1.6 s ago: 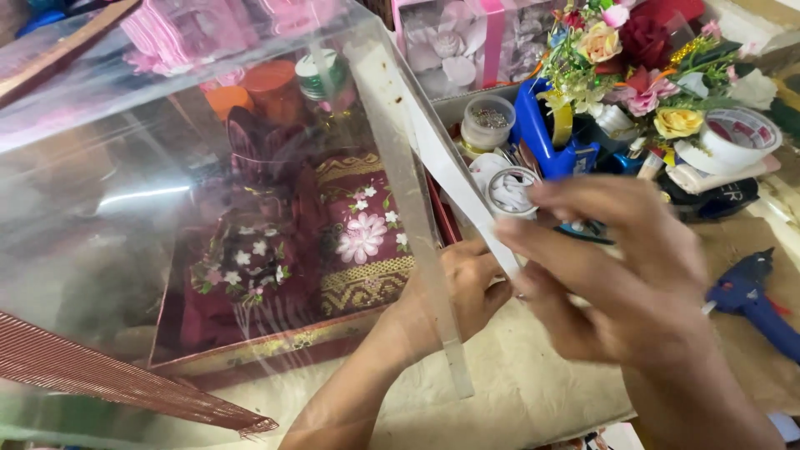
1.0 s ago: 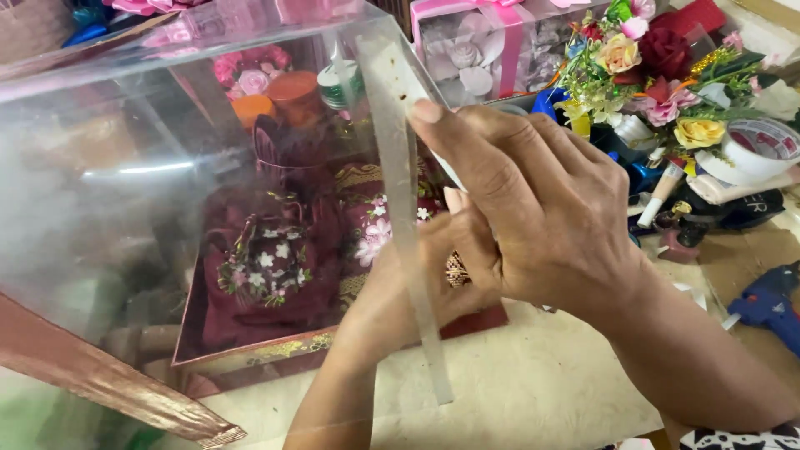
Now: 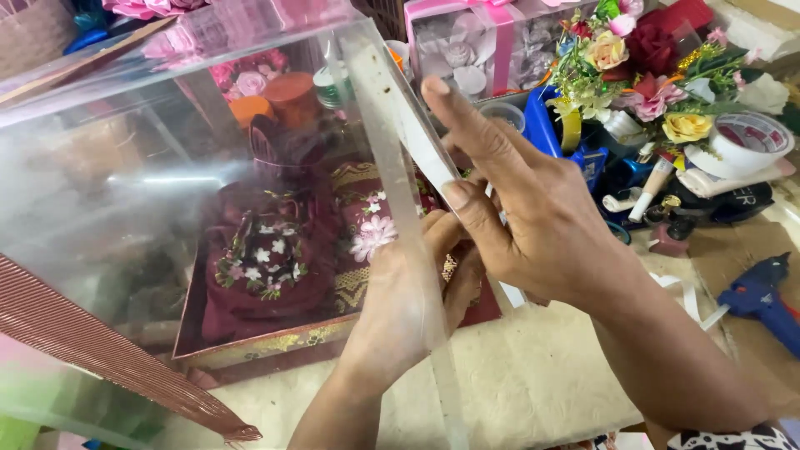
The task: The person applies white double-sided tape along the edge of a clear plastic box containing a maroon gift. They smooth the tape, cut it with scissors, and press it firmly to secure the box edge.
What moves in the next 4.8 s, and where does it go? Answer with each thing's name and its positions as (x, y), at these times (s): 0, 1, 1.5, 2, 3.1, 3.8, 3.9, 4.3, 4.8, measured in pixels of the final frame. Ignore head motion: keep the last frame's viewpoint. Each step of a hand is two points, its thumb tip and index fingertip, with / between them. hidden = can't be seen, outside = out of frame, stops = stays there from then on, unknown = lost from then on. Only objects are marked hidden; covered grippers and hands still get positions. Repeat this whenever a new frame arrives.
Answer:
clear plastic box cover with brown ribbon: (212, 231) (236, 210) (246, 217) (199, 222) (168, 228) (144, 244) (145, 246) (156, 243) (153, 248)
left hand: (473, 254)/(486, 222) (524, 285)/(523, 282) (526, 281)/(511, 294) (516, 282)/(481, 305) (359, 161)/(298, 84) (303, 67)/(347, 65) (310, 75)/(349, 74) (322, 88)/(349, 83) (317, 97)/(331, 98)
right hand: (453, 184)/(443, 97) (520, 302)/(512, 254) (544, 298)/(542, 296) (546, 267)/(543, 247) (450, 173)/(399, 82) (380, 191)/(394, 89) (374, 205)/(397, 95) (380, 217)/(395, 109) (374, 222)/(389, 117)

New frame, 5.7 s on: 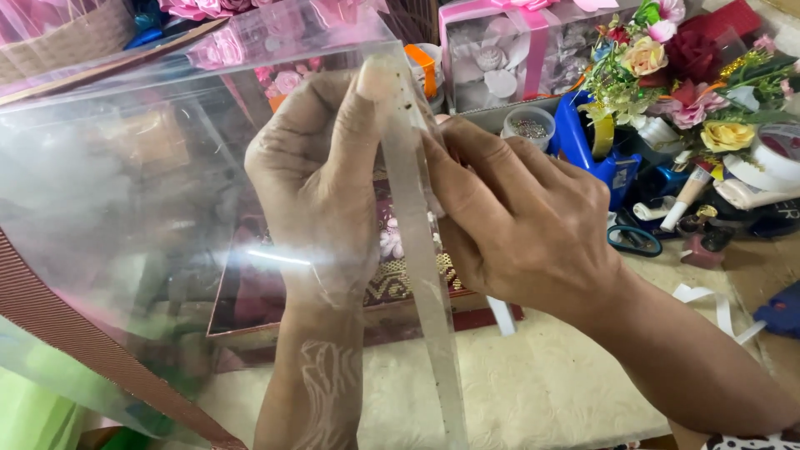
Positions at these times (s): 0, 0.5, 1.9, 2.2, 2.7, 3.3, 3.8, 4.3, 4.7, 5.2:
clear plastic box cover with brown ribbon: (212, 225) (208, 225) (234, 228) (233, 228) (224, 223) (211, 218) (220, 220) (225, 203) (225, 175) (217, 182)
left hand: (372, 75)/(395, 111) (406, 100)/(398, 75) (447, 119)/(436, 116) (436, 128)/(435, 119) (448, 154)/(427, 106) (417, 140)/(403, 76) (430, 146)/(431, 102) (443, 147)/(442, 96) (441, 132)/(440, 76) (454, 138)/(450, 90)
right hand: (448, 183)/(423, 135) (460, 128)/(429, 83) (475, 101)/(453, 103) (476, 102)/(448, 103) (475, 99)/(435, 100) (481, 95)/(421, 78) (473, 108)/(434, 98) (463, 106)/(460, 115) (465, 92)/(446, 76) (474, 77)/(460, 94)

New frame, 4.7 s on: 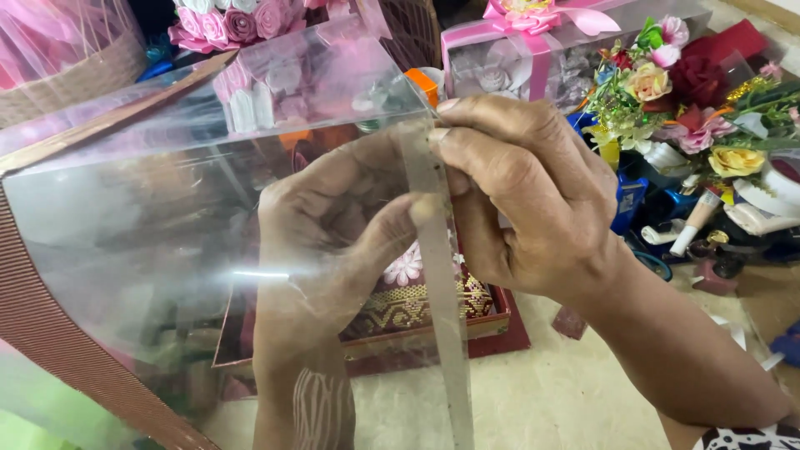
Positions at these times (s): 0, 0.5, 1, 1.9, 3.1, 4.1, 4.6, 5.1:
clear plastic box cover with brown ribbon: (225, 250) (217, 257) (197, 234) (207, 209) (169, 236) (210, 234) (210, 237) (218, 234)
left hand: (438, 208)/(437, 138) (451, 211)/(448, 152) (458, 187)/(456, 137) (469, 151)/(440, 116) (465, 250)/(405, 173) (481, 252)/(433, 194) (474, 261)/(434, 187) (481, 266)/(443, 190)
right hand: (462, 157)/(444, 140) (471, 141)/(458, 157) (444, 174)/(476, 146) (485, 120)/(464, 85) (419, 255)/(408, 152) (464, 266)/(449, 189) (465, 274)/(440, 179) (467, 276)/(446, 193)

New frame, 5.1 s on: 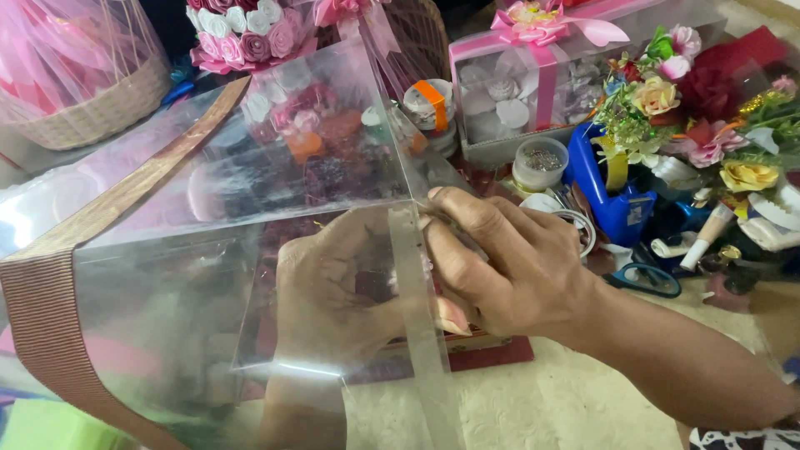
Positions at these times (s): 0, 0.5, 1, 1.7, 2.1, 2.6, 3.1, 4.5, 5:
clear plastic box cover with brown ribbon: (225, 273) (233, 269) (233, 269) (239, 266) (256, 265) (266, 267) (255, 267) (212, 277) (211, 271)
left hand: (462, 297)/(429, 226) (444, 287)/(427, 235) (458, 300)/(426, 234) (465, 297)/(436, 239) (491, 296)/(454, 218) (517, 317)/(466, 221) (472, 271)/(454, 219) (362, 175)/(371, 167) (362, 176)/(360, 170)
right hand: (445, 310)/(432, 228) (453, 278)/(449, 236) (447, 305)/(431, 224) (454, 317)/(441, 231) (469, 305)/(453, 223) (483, 256)/(482, 220) (454, 279)/(467, 197) (385, 231)/(411, 154) (390, 219)/(405, 153)

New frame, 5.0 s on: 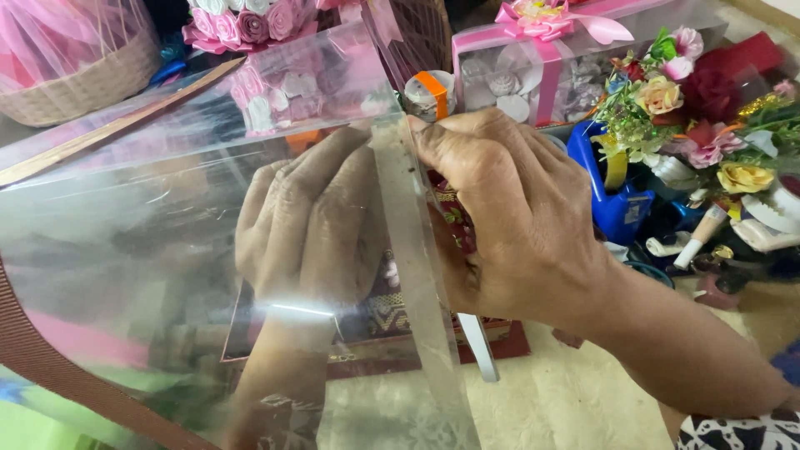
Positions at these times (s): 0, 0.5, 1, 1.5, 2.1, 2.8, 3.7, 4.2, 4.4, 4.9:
clear plastic box cover with brown ribbon: (212, 250) (216, 244) (209, 245) (207, 249) (206, 257) (204, 262) (209, 247) (221, 237) (228, 236) (224, 231)
left hand: (375, 155)/(372, 149) (380, 150)/(368, 161) (383, 161)/(362, 159) (372, 174)/(370, 168) (387, 194)/(364, 197) (380, 176)/(363, 172) (373, 162)/(364, 137) (380, 136)/(377, 98) (395, 133)/(382, 90) (391, 117)/(375, 90)
right hand: (401, 202)/(420, 133) (431, 192)/(414, 128) (411, 115)/(405, 105) (420, 137)/(369, 114) (455, 164)/(406, 137) (433, 150)/(425, 144) (404, 122)/(356, 105) (447, 130)/(436, 121) (445, 116)/(441, 104) (469, 134)/(441, 96)

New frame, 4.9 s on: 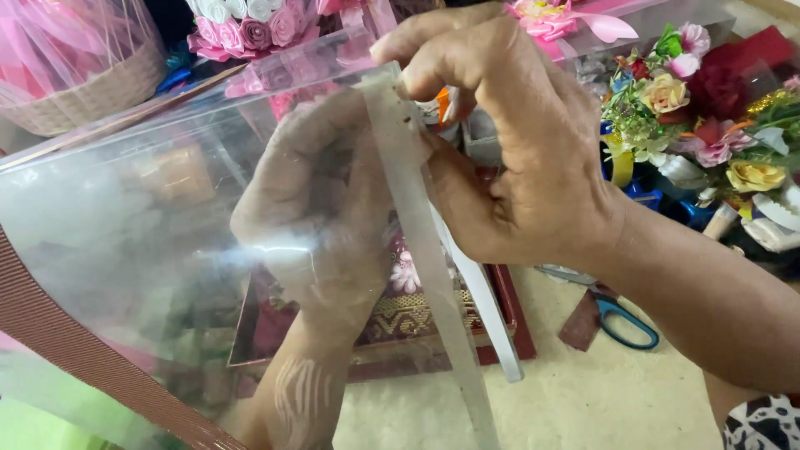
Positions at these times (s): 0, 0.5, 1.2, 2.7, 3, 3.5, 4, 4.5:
clear plastic box cover with brown ribbon: (215, 240) (219, 240) (216, 240) (218, 247) (233, 250) (249, 246) (261, 256) (262, 261)
left hand: (380, 124)/(364, 97) (384, 133)/(376, 105) (405, 149)/(375, 133) (385, 231)/(382, 192) (429, 241)/(407, 206) (466, 242)/(400, 196) (497, 285)/(442, 210) (503, 295)/(445, 210)
right hand: (459, 139)/(427, 103) (444, 139)/(422, 98) (430, 139)/(411, 105) (397, 147)/(398, 118) (438, 158)/(418, 126) (489, 233)/(494, 227) (485, 225)/(477, 248) (483, 226)/(470, 237)

